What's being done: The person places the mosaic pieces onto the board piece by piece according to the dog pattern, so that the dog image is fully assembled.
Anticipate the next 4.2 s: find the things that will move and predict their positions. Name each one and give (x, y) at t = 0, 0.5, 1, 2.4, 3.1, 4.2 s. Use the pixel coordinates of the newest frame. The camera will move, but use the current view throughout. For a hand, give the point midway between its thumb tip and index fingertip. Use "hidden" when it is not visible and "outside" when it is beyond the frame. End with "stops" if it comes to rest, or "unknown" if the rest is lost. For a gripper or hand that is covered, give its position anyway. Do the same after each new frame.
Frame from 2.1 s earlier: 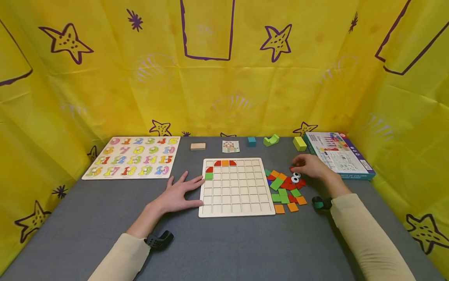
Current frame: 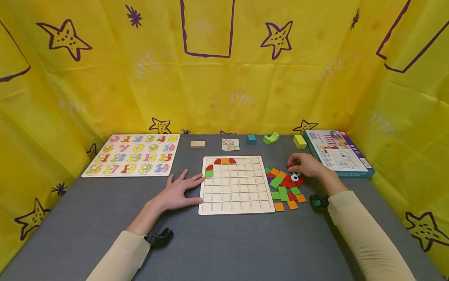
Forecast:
red quarter-circle tile: (290, 169) (275, 166) (249, 166) (208, 183) stops
right hand: (287, 168) (272, 163) (246, 164) (206, 183) (204, 183) (228, 170)

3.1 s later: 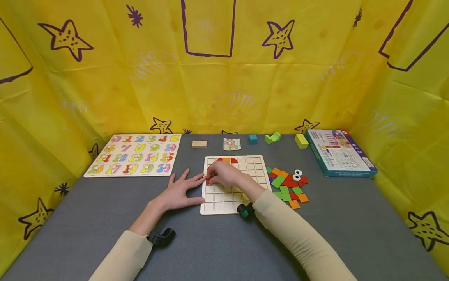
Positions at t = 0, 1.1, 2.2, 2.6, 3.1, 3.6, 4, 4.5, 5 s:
right hand: (205, 183) (229, 170) (267, 164) (270, 167) (274, 170) (273, 171) (274, 172) (274, 171) (285, 168)

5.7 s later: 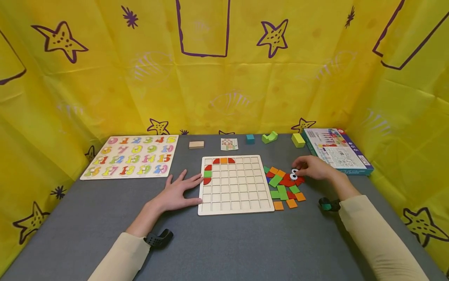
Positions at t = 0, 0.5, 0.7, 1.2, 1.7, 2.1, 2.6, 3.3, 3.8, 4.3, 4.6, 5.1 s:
round white eye tile: (293, 176) (293, 177) (294, 176) (279, 171) (252, 165) (233, 166) (221, 165) (216, 166) stops
right hand: (293, 172) (292, 177) (292, 177) (277, 171) (250, 165) (231, 164) (218, 164) (213, 166) (211, 168) (218, 164) (234, 160) (261, 161)

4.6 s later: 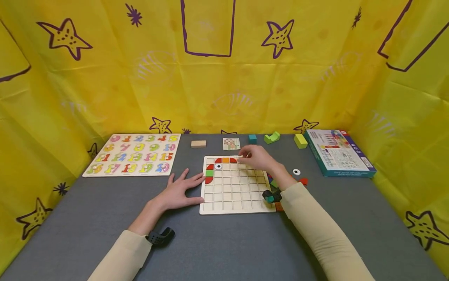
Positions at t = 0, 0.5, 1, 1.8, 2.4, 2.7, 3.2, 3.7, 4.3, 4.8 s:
round white eye tile: (296, 172) (296, 172) (296, 172) (296, 172) (296, 172) (296, 172) (296, 172) (277, 165) (249, 163) (236, 165)
right hand: (236, 160) (263, 161) (280, 168) (287, 176) (291, 171) (294, 171) (293, 171) (275, 165) (246, 163) (233, 164)

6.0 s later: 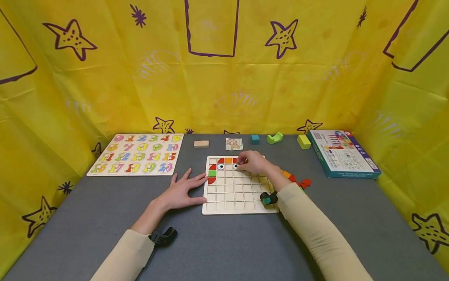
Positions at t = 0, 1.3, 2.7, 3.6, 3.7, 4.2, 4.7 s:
red triangle tile: hidden hidden (304, 186) (272, 174) (266, 172) (238, 166) (229, 165)
right hand: (235, 167) (295, 181) (302, 187) (270, 173) (264, 171) (237, 165) (226, 164)

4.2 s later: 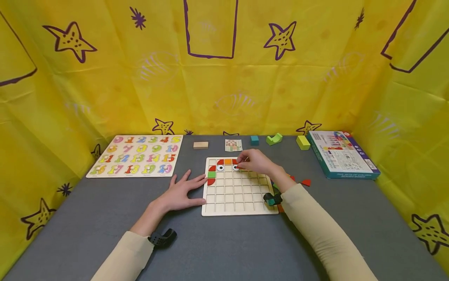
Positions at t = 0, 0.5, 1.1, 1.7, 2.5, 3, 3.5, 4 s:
red triangle tile: (237, 167) (229, 166) stops
right hand: (236, 166) (226, 165) (224, 168) (225, 168) (252, 166) (274, 174) (283, 185) (283, 192)

